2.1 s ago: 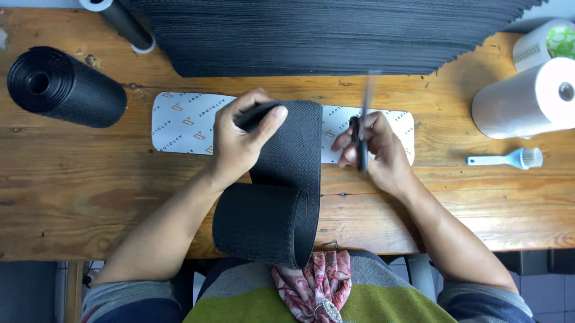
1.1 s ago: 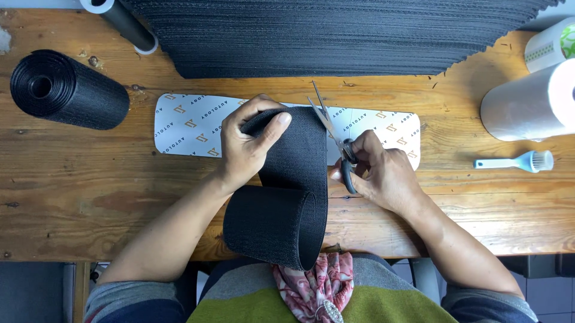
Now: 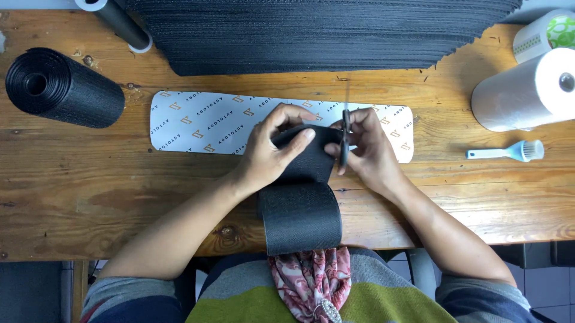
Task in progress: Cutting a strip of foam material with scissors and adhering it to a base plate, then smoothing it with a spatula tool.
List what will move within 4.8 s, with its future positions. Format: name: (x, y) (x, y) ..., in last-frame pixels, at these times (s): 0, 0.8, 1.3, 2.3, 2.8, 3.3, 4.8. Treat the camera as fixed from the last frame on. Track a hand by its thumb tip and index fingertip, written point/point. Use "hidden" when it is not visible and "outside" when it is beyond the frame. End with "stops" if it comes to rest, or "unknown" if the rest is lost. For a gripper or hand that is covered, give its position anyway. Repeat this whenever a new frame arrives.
black foam strip: (301, 190) (343, 219) (317, 186) (312, 182) (312, 183) (316, 184) (319, 188)
black-handled scissors: (345, 130) (344, 124) (360, 125) (327, 138) (324, 140) stops
left hand: (310, 132)/(311, 115) (314, 187)/(304, 165) (306, 133)/(299, 123) (286, 107)/(273, 105) (288, 114)/(276, 112) (290, 118)/(276, 114) (293, 121)/(280, 118)
right hand: (327, 150)/(344, 127) (321, 149)/(334, 124) (324, 148)/(341, 123) (318, 168)/(333, 143) (321, 170)/(333, 150) (325, 169)/(342, 149) (329, 166)/(344, 150)

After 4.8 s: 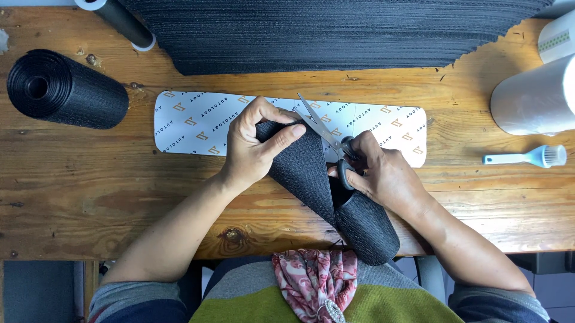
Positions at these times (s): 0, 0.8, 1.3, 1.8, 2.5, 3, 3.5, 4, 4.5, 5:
black foam strip: (328, 197) (331, 201) (334, 193) (332, 198) (333, 199) (334, 200) (336, 195) (346, 200) (321, 190) (326, 194)
black-handled scissors: (336, 146) (333, 146) (362, 134) (341, 145) (339, 145) (339, 147) (361, 135) (391, 123) (439, 99) (446, 144)
left hand: (302, 127)/(288, 123) (301, 124)/(287, 122) (307, 127)/(294, 122) (305, 128)/(291, 124) (308, 131)/(294, 126) (307, 132)/(294, 127) (305, 132)/(292, 127) (313, 154)/(309, 143) (304, 162)/(293, 169) (315, 149)/(295, 156)
right hand: (338, 171)/(354, 154) (333, 175)/(351, 153) (345, 159)/(363, 142) (336, 175)/(357, 151) (335, 172)/(355, 152) (337, 173)/(358, 154) (350, 152)/(369, 144) (364, 147)/(385, 117) (448, 122)/(472, 98) (393, 158)/(375, 118)

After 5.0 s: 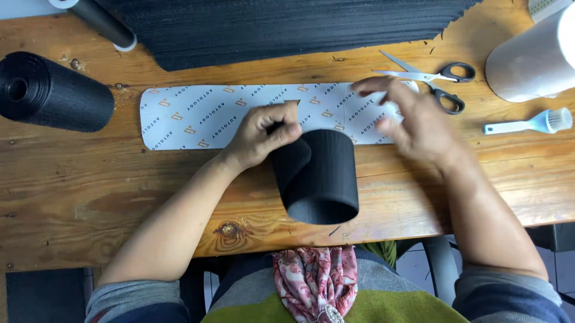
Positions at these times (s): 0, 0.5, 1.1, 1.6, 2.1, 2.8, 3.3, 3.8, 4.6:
black foam strip: (316, 175) (325, 152) (303, 112) (289, 124) (286, 122) (290, 113) (289, 118) (288, 117) (291, 125)
white logo-printed base plate: (280, 115) (280, 115) (280, 115) (280, 115) (280, 115) (280, 115) (280, 115) (288, 114) (292, 128)
left hand: (300, 128)/(281, 139) (239, 113)/(256, 126) (147, 96)/(145, 87) (139, 80)/(148, 80) (120, 85)/(121, 63) (163, 115)/(160, 92) (163, 118)/(158, 88) (166, 124)/(165, 88) (171, 142)/(160, 113)
right hand: (381, 127)/(360, 93) (371, 123)/(365, 112) (472, 45)/(507, 12) (451, 79)/(445, 60) (439, 96)/(430, 72) (409, 96)/(428, 92) (408, 112)/(426, 104) (408, 105)/(427, 97) (412, 104)/(427, 84)

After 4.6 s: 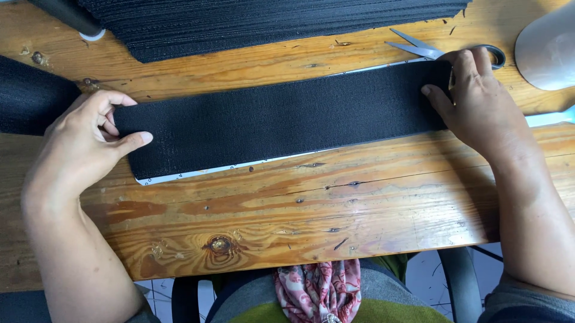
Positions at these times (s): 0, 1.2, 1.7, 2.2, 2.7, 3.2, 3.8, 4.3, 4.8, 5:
black foam strip: (286, 119) (281, 114) (285, 109) (282, 111) (284, 100) (290, 101) (291, 97) (290, 94) (294, 98) (296, 99)
white logo-printed base plate: (287, 122) (282, 123) (287, 118) (284, 119) (286, 108) (291, 100) (292, 99) (289, 96) (294, 99) (296, 100)
left hand: (146, 141)/(132, 108) (140, 127)/(125, 104) (143, 124)/(125, 91) (140, 123)/(116, 90) (125, 115)/(112, 90) (129, 120)/(115, 80) (121, 106)/(111, 96) (124, 104)/(107, 97) (132, 105)/(121, 93) (134, 106)/(108, 74)
right hand: (428, 91)/(447, 66) (428, 91)/(441, 58) (433, 85)/(447, 51) (432, 95)/(452, 52) (446, 83)/(459, 66) (446, 77)/(462, 60) (450, 73)/(466, 61) (449, 69)/(470, 60) (445, 70)/(465, 62) (446, 71)/(467, 65)

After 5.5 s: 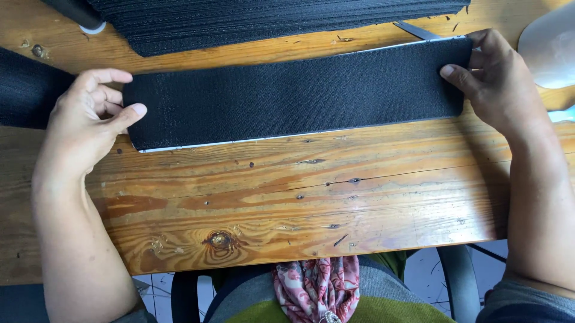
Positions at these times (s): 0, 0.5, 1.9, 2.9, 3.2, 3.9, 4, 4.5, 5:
black foam strip: (296, 97) (289, 99) (276, 105) (273, 110) (272, 109) (270, 111) (262, 111) (253, 115) (252, 115)
white logo-printed base plate: (296, 98) (289, 99) (276, 105) (270, 111) (269, 110) (268, 112) (261, 113) (251, 114) (250, 115)
left hand: (142, 109)/(129, 79) (135, 112)/(117, 81) (120, 118)/(126, 64) (315, 145)/(303, 108) (318, 140)/(306, 106) (300, 146)/(304, 108) (292, 147)/(296, 113) (282, 152)/(294, 103) (283, 154)/(291, 104)
right hand: (445, 68)/(465, 58) (440, 74)/(456, 64) (419, 79)/(434, 70) (413, 85)/(425, 77) (415, 83)/(425, 74) (415, 81)/(426, 72) (414, 81)/(423, 73) (403, 90)/(415, 74) (400, 92)/(408, 77)

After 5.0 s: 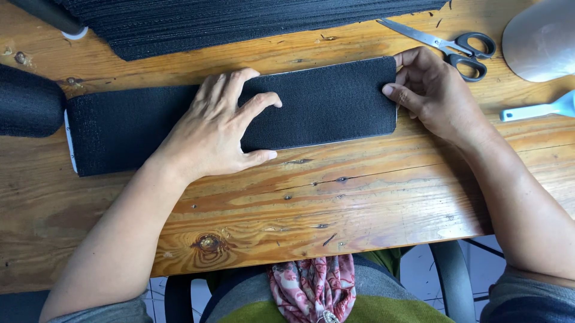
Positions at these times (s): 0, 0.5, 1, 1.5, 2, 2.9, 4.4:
light blue brush: (545, 109) (545, 109) (545, 109) (545, 109) (545, 109) (534, 103) (411, 39)
left hand: (269, 153)/(275, 104) (277, 153)/(274, 104) (277, 152)/(275, 103) (277, 151)/(283, 100) (290, 152)/(296, 100) stops
right hand: (385, 88)/(393, 73) (386, 89)/(392, 69) (389, 85)/(392, 62) (386, 85)/(390, 58) (386, 86)/(394, 58) (534, 113)/(528, 96) (429, 46)/(431, 34)

